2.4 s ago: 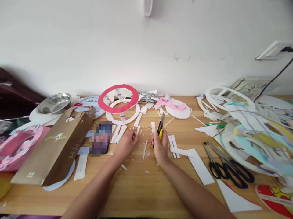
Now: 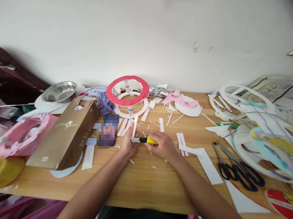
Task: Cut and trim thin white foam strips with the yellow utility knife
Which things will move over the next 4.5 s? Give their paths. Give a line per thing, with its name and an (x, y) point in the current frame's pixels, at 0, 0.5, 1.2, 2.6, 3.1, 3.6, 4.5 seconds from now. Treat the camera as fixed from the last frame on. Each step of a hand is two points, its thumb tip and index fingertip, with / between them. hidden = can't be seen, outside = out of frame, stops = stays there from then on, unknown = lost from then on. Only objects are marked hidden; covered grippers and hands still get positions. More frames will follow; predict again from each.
yellow and black utility knife: (146, 140) (146, 140) (148, 139) (150, 136) (150, 137) (148, 134) (145, 133)
short white foam strip: (135, 127) (135, 127) (134, 126) (140, 125) stops
left hand: (134, 121)/(133, 134) (134, 122)/(135, 135) (133, 122)/(133, 134) (142, 127)/(140, 127) (142, 127)/(142, 125) (142, 128)/(142, 127) (141, 127)/(139, 130)
right hand: (148, 143)/(147, 138) (147, 142)/(146, 136) (150, 140)/(148, 134) (151, 142)/(148, 128) stops

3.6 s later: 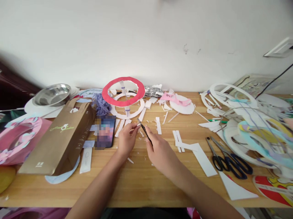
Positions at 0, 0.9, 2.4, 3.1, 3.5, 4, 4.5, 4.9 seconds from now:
right hand: (148, 139)/(144, 126) (148, 144)/(144, 128) (147, 144)/(144, 129) (147, 143)/(145, 127) (148, 144)/(146, 129) (147, 145)/(145, 131) stops

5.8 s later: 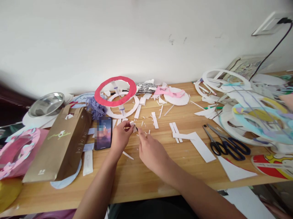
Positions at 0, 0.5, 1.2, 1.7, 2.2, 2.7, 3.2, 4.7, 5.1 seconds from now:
yellow and black utility knife: (137, 129) (137, 131) (137, 132) (136, 131) (138, 133) (136, 129) (136, 130) (145, 125) (146, 126)
left hand: (134, 126)/(133, 125) (134, 126)/(133, 125) (132, 128)/(132, 127) (133, 129)/(133, 130) (134, 129)/(132, 130) (133, 129)/(132, 129) (133, 129)/(132, 129) (136, 131)/(138, 122) (137, 134)/(138, 124)
right hand: (143, 143)/(139, 128) (143, 144)/(139, 130) (142, 146)/(140, 130) (142, 146)/(138, 130) (144, 148)/(140, 133) (142, 143)/(138, 129) (141, 144)/(138, 129) (134, 130)/(139, 126) (136, 130)/(140, 126)

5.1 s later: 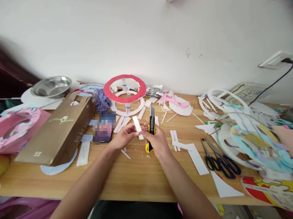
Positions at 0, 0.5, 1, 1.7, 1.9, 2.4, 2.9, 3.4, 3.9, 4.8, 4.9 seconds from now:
yellow and black utility knife: (152, 128) (159, 126) (195, 149) (173, 141) (184, 140) (177, 138) (150, 126) (160, 126) (147, 134) (142, 136) (142, 136)
short white foam strip: (138, 127) (136, 127) (127, 122) (126, 120) (123, 123) stops
short white foam strip: (157, 122) (157, 122) (157, 122) (157, 122) (157, 122) (154, 119) (147, 139) (146, 132) (126, 120) (129, 125) (131, 125)
left hand: (141, 134)/(143, 124) (138, 127)/(140, 126) (129, 125)/(128, 120) (127, 123)/(126, 118) (154, 127)/(151, 121) (150, 119)/(151, 113) (149, 146)/(145, 130) (144, 132)/(144, 125) (126, 118)/(130, 120) (130, 120)/(133, 125) (129, 120)/(133, 127)
right hand: (141, 130)/(145, 127) (146, 127)/(151, 129) (172, 139)/(174, 137) (164, 138)/(165, 137) (173, 137)/(182, 136) (171, 139)/(174, 134) (145, 130)/(147, 123) (153, 127)/(155, 125) (146, 139)/(143, 129) (142, 139)/(141, 130) (142, 139)/(141, 130)

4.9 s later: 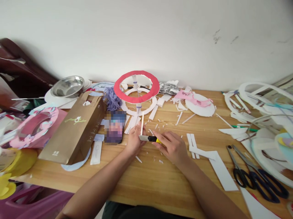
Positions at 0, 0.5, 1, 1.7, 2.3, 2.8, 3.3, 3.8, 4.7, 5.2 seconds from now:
yellow and black utility knife: (155, 139) (155, 139) (155, 140) (170, 128) (158, 140) (157, 140) (169, 131) (169, 151) (161, 159) (153, 150)
short white foam strip: (142, 127) (142, 124) (143, 125) (144, 126) (142, 125) (142, 125) (147, 139) (152, 151) (145, 148) (147, 147)
left hand: (141, 122)/(145, 129) (141, 122)/(142, 135) (143, 125)/(144, 140) (141, 125)/(145, 139) (140, 124)/(144, 135) (140, 124)/(143, 134) (152, 140)/(141, 125) (149, 157)/(157, 147) (141, 159)/(149, 150) (146, 159)/(149, 148)
right hand: (155, 143)/(153, 132) (155, 143)/(153, 132) (154, 144)/(152, 133) (169, 132)/(168, 123) (157, 143)/(155, 131) (156, 143)/(155, 131) (168, 135)/(170, 125) (170, 160)/(168, 145) (165, 168)/(160, 152) (157, 157)/(152, 146)

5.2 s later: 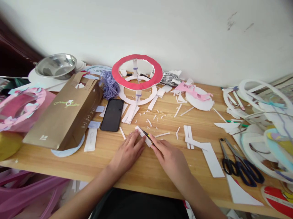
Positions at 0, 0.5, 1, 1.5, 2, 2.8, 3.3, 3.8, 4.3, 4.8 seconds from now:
yellow and black utility knife: (150, 139) (150, 139) (148, 136) (148, 136) (151, 140) (158, 147) (161, 151) (173, 162) (171, 156) (161, 143)
short white foam strip: (144, 136) (144, 136) (144, 136) (144, 136) (144, 136) (144, 136) (144, 136) (144, 136) (143, 136) (149, 155)
left hand: (142, 148)/(146, 138) (142, 146)/(145, 137) (145, 144)/(145, 139) (143, 143)/(144, 138) (144, 142)/(145, 137) (145, 142)/(145, 137) (145, 141)/(145, 138) (146, 143)/(144, 139) (146, 144)/(149, 136) (149, 148)/(150, 151)
right hand: (153, 146)/(150, 135) (153, 146)/(149, 135) (153, 146)/(148, 135) (155, 149)/(147, 135) (158, 151)/(149, 138) (168, 159)/(154, 143) (173, 166)/(158, 148) (189, 181)/(170, 158) (168, 156)/(169, 156) (151, 151)/(153, 144)

